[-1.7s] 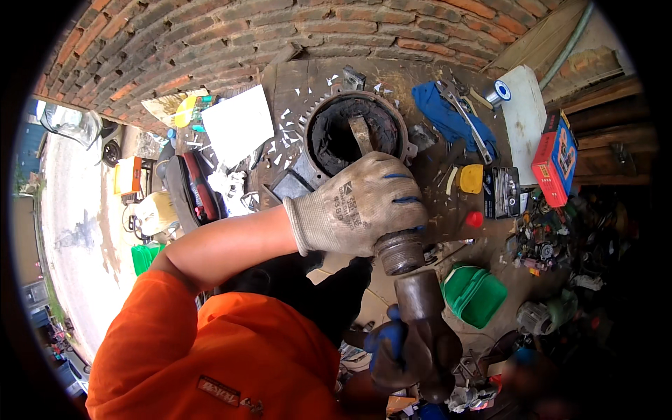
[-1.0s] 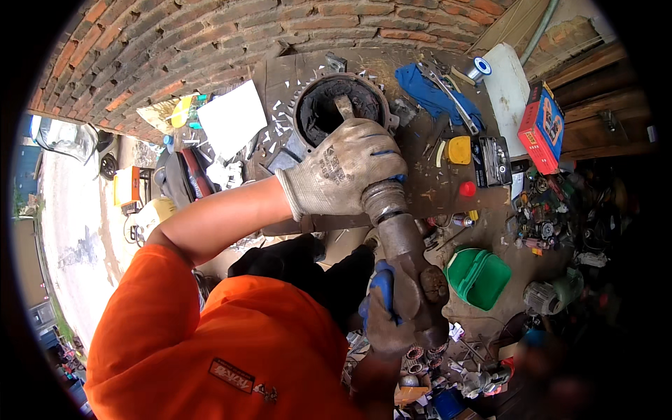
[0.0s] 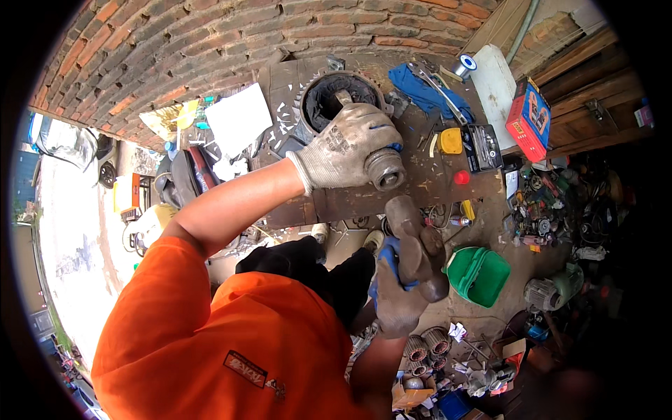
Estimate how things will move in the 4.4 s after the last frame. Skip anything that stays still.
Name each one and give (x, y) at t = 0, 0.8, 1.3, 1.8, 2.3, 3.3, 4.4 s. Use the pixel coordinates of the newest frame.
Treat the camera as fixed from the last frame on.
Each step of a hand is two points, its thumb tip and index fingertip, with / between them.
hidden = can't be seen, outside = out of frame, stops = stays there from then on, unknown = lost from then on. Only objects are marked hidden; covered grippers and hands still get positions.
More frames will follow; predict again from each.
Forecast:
steel chisel with thick round handle: (366, 136) (376, 115) (394, 205) (393, 178) (392, 160) (391, 143) (389, 145)
ball-peen hammer: (418, 249) (448, 261) (459, 275) (462, 266) (464, 253) (470, 241) (474, 243)
left hand: (383, 178)/(398, 151) (407, 161)/(418, 113) (408, 255)/(432, 232) (412, 222)/(432, 197) (412, 199)/(430, 171) (420, 178)/(437, 146) (414, 177)/(426, 146)
right hand: (440, 275)/(413, 255) (413, 260)/(420, 245) (423, 276)/(437, 260) (424, 274)/(434, 260) (429, 259)/(431, 244) (433, 252)/(435, 239) (464, 256)/(467, 236)

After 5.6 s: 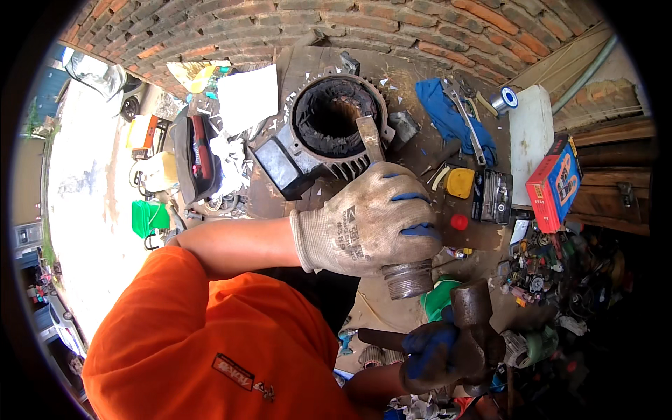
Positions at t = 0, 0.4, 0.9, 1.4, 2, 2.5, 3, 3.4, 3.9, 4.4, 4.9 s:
steel chisel with thick round handle: (391, 210) (378, 184) (375, 164) (374, 164) (378, 167) (376, 163) (376, 159) (374, 157) (383, 263) (394, 271) (405, 258)
ball-peen hammer: (475, 341) (464, 338) (459, 326) (471, 327) (524, 391) (516, 363) (541, 382) (433, 264) (465, 302) (455, 292) (458, 278)
left hand: (405, 255)/(431, 244) (396, 229)/(423, 202) (398, 198)/(417, 170) (398, 205)/(415, 174) (401, 206)/(419, 175) (397, 197)/(414, 168) (393, 199)/(413, 169) (396, 191)/(411, 163) (398, 321)/(414, 316) (408, 322)/(417, 315) (431, 317)/(442, 307)
right hand: (456, 354)/(474, 326) (433, 344)/(451, 320) (423, 338)/(443, 319) (424, 326)/(446, 309) (472, 340)/(458, 334) (462, 355)/(463, 326) (517, 396)/(498, 386) (405, 273)/(411, 252) (430, 302)/(455, 290) (417, 294)/(429, 285) (421, 277)/(433, 265)

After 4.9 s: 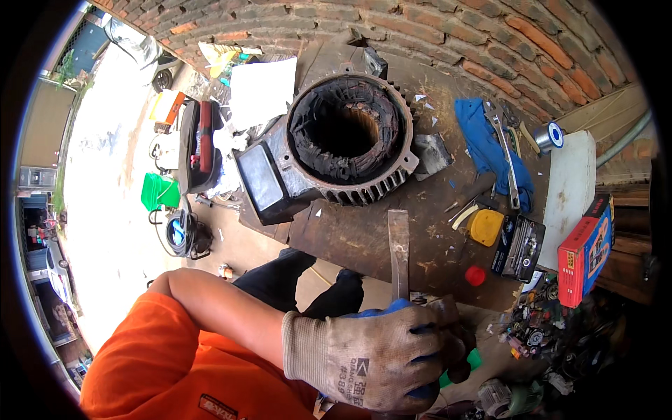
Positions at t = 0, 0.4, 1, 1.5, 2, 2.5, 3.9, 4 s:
steel chisel with thick round handle: (399, 320) (397, 246) (397, 209) (399, 201) (399, 211) (317, 218) (312, 205) (313, 205)
ball-peen hammer: (456, 344) (478, 334) (489, 313) (516, 278) (508, 298) (376, 369) (360, 339) (362, 338)
finned electric motor housing: (344, 134) (344, 134) (344, 134) (344, 134) (346, 132) (322, 123) (305, 123) (305, 123)
left hand: (409, 394)/(425, 386) (435, 327)/(462, 313) (437, 266)/(451, 253) (434, 257)/(462, 225) (301, 205)/(292, 114) (270, 175)/(308, 94) (320, 275)/(377, 239) (321, 274)/(378, 240)
right hand: (415, 334)/(432, 323) (434, 329)/(456, 310) (433, 302)/(445, 298) (448, 288)/(482, 249) (439, 298)/(490, 262) (259, 297)/(332, 300) (297, 293)/(378, 287) (298, 292)/(376, 288)

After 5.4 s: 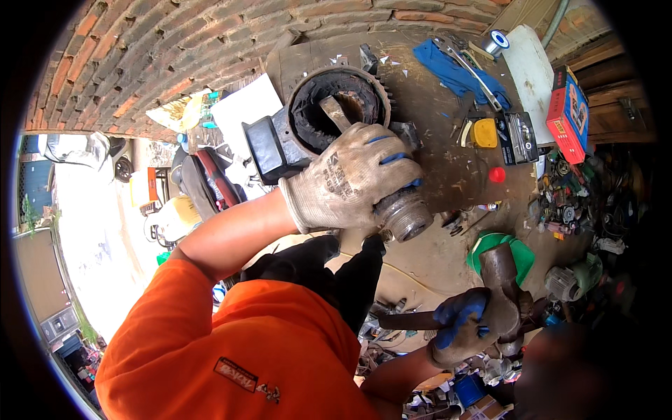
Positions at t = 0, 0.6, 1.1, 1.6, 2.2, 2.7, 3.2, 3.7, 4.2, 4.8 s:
steel chisel with thick round handle: (372, 171) (374, 173) (370, 170) (369, 170) (377, 172) (369, 159) (368, 158) (377, 233) (373, 175) (372, 164)
ball-peen hammer: (506, 304) (472, 305) (471, 303) (469, 334) outside outside (434, 284) (459, 305) (456, 296) (449, 287)
left hand: (390, 212)/(415, 175) (385, 215)/(419, 181) (380, 210)/(415, 178) (376, 212)/(412, 178) (391, 208)/(416, 180) (387, 195)/(410, 165) (386, 195)/(406, 164) (388, 287)/(416, 277) (382, 223)/(412, 195) (390, 208)/(413, 174)
right hand: (472, 316)/(469, 285) (421, 324)/(440, 290) (430, 314)/(433, 294) (424, 326)/(432, 308) (475, 367)/(482, 343) (482, 396)/(496, 363) (409, 281)/(413, 273) (420, 302)/(441, 290) (421, 296)/(437, 284) (415, 296)/(430, 279)

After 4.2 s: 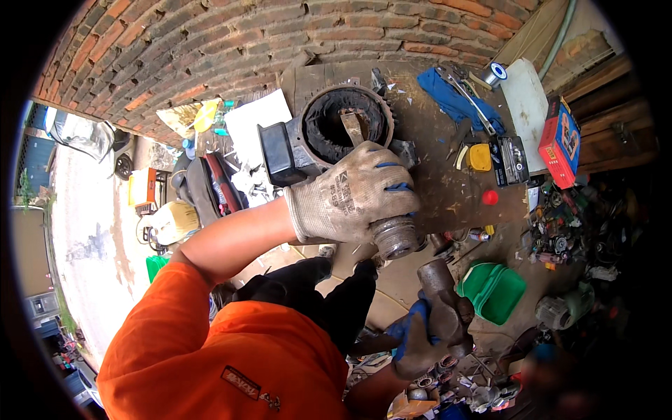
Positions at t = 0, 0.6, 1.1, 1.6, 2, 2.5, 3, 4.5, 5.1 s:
ball-peen hammer: (448, 310) (442, 300) (448, 299) (453, 298) (457, 294) (459, 291) (472, 315) (493, 412) outside
left hand: (380, 233)/(410, 206) (388, 220)/(411, 188) (394, 219)/(414, 192) (399, 217)/(418, 184) (397, 223)/(419, 191) (396, 221)/(418, 187) (396, 219)/(415, 187) (399, 220)/(415, 192) (399, 213)/(417, 184)
right hand: (414, 309)/(429, 299) (409, 308)/(424, 292) (410, 306)/(426, 290) (415, 305)/(440, 286) (418, 301)/(437, 286) (424, 295)/(436, 283) (431, 311)/(440, 294) (453, 333)/(480, 303) (447, 328)/(479, 296)

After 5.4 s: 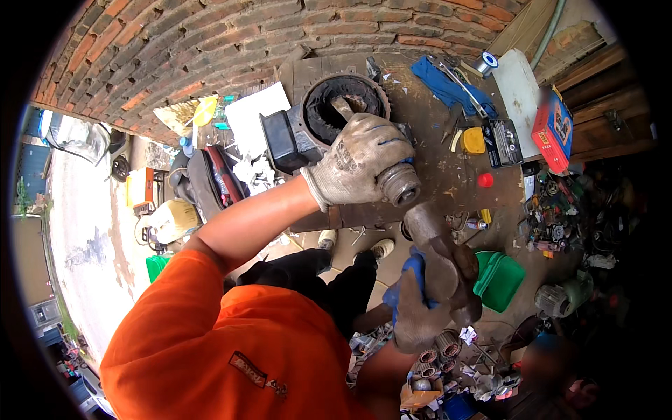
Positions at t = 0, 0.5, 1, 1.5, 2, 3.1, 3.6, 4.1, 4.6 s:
steel chisel with thick round handle: (373, 153) (367, 153) (396, 217) (372, 167) (366, 157) (365, 159) (368, 159) stops
ball-peen hammer: (445, 265) (430, 254) (470, 284) (460, 286) (448, 283) (447, 283) (453, 285) (528, 376) (482, 323)
left hand: (393, 187)/(406, 157) (390, 176)/(403, 149) (404, 263)/(434, 247) (383, 210)/(410, 183) (379, 201)/(401, 174) (382, 200)/(398, 173) (390, 197)/(406, 168) stops
right hand: (405, 258)/(439, 229) (394, 252)/(428, 227) (435, 288)/(446, 273) (422, 295)/(433, 281) (406, 290)/(416, 283) (402, 282)/(420, 266) (408, 282)/(416, 276) (477, 371)/(481, 350) (441, 323)/(456, 302)

